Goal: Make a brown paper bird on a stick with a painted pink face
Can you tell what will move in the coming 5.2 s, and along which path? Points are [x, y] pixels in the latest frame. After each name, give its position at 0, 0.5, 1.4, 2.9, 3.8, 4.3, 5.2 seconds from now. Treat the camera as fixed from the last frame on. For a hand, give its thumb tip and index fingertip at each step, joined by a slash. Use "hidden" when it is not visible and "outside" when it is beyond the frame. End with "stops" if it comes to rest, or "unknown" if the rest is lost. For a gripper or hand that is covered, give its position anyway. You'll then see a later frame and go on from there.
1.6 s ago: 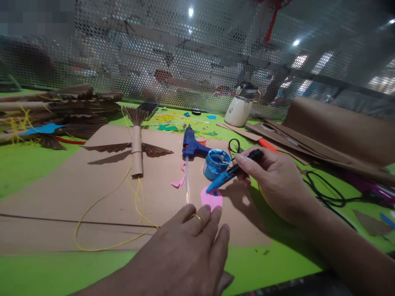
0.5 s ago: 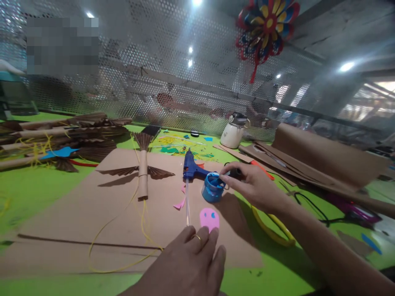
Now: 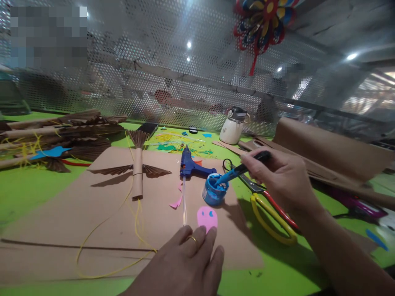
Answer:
black marker with blue paint-covered tip: [239, 169] [236, 179] [229, 198] [232, 198] [231, 197] [229, 198] [232, 198]

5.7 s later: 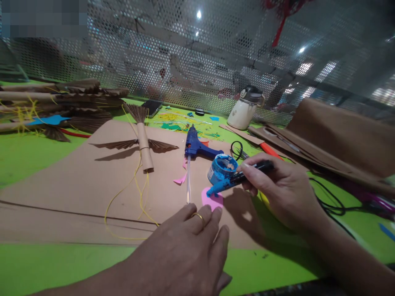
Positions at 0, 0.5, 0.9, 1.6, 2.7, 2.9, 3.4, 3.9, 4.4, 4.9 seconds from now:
right hand: [244, 168]/[242, 175] [246, 165]/[245, 174] [244, 165]/[243, 174] [245, 168]/[243, 175] [247, 166]/[245, 174] [244, 167]/[243, 173] [248, 165]/[247, 173] [248, 167]/[247, 174] [244, 167]/[243, 174] [250, 161]/[249, 172]

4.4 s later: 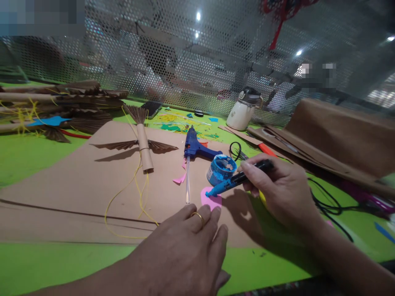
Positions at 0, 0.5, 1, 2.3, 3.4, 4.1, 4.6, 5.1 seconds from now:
black marker with blue paint-covered tip: [239, 178] [244, 174] [241, 178] [240, 161] [240, 161] [240, 161] [240, 161] [255, 146]
pink paper face cutout: [211, 199] [211, 199] [211, 199] [211, 199] [217, 196] [211, 190] [196, 170] [189, 163]
left hand: [225, 268]/[226, 228] [224, 267]/[226, 228] [224, 266]/[225, 229] [226, 269]/[229, 243] [210, 219]/[206, 230] [215, 194]/[210, 202] [196, 167]/[189, 178] [188, 160]/[185, 169]
right hand: [242, 167]/[242, 174] [248, 161]/[247, 172] [245, 166]/[243, 173] [264, 168]/[266, 187] [230, 195]/[227, 199] [226, 195]/[222, 198] [247, 168]/[248, 153] [267, 138]/[262, 139]

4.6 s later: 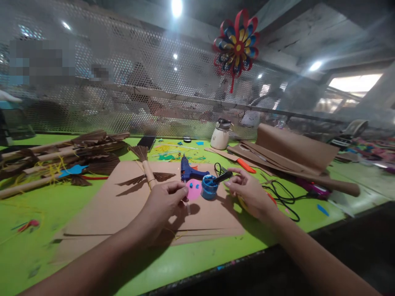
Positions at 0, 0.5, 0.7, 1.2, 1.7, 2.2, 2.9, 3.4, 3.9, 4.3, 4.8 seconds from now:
black marker with blue paint-covered tip: [222, 178] [227, 169] [225, 171] [220, 177] [219, 179] [220, 179] [222, 181] [226, 176] [235, 171] [233, 172] [233, 173]
pink paper face cutout: [194, 190] [189, 186] [190, 187] [192, 188] [193, 190] [193, 190] [193, 189] [194, 186] [205, 178] stops
left hand: [194, 188]/[191, 196] [189, 184]/[187, 191] [189, 185]/[187, 195] [190, 186]/[189, 199] [190, 188]/[196, 190] [191, 192]/[199, 191] [189, 189]/[198, 185] [190, 185]/[196, 186] [204, 175]/[207, 181] stops
right hand: [224, 183]/[226, 173] [230, 165]/[229, 165] [229, 167]/[228, 167] [226, 172]/[225, 173] [226, 173]/[224, 174] [228, 170]/[226, 177] [231, 170]/[229, 174] [235, 168]/[233, 171] [244, 168]/[242, 166] [241, 168]/[240, 168] [239, 170]/[239, 169]

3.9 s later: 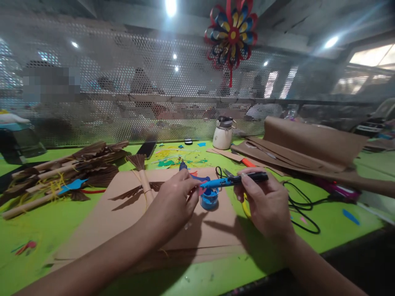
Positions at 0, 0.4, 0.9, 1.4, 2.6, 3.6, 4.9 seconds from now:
black marker with blue paint-covered tip: [234, 181] [232, 181] [231, 183] [236, 182] [240, 182] [220, 177] [224, 176]
pink paper face cutout: [201, 188] [201, 187] [201, 188] [203, 183] [202, 181] [187, 208] [185, 209]
left hand: [198, 187]/[203, 193] [196, 187]/[200, 192] [198, 189]/[202, 192] [199, 187]/[202, 191] [199, 183]/[199, 190] [188, 209]/[184, 213] [185, 211]/[181, 214]
right hand: [243, 179]/[241, 176] [240, 179]/[239, 177] [237, 181]/[237, 180] [243, 179]/[243, 179] [246, 177]/[247, 179] [218, 170]/[226, 175] [231, 172]/[229, 170]

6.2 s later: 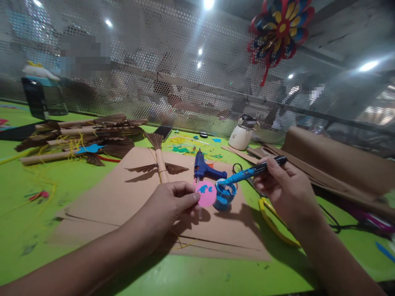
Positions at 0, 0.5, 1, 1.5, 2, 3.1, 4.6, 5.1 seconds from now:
black marker with blue paint-covered tip: [252, 172] [242, 183] [240, 187] [241, 188] [259, 179] [249, 198] [248, 194] [244, 195]
pink paper face cutout: [206, 194] [209, 199] [210, 201] [210, 201] [210, 201] [214, 213] [211, 216] [210, 213]
left hand: [206, 195]/[201, 199] [211, 199]/[204, 202] [210, 200]/[204, 203] [210, 201]/[204, 204] [211, 204]/[204, 204] [209, 224]/[211, 232] [212, 227]/[210, 244] [217, 249]/[215, 242]
right hand: [267, 161]/[262, 165] [257, 179]/[250, 176] [251, 186]/[246, 181] [251, 188]/[246, 182] [275, 174]/[267, 172] [251, 194]/[251, 197] [252, 187]/[250, 188] [247, 191]/[246, 192]

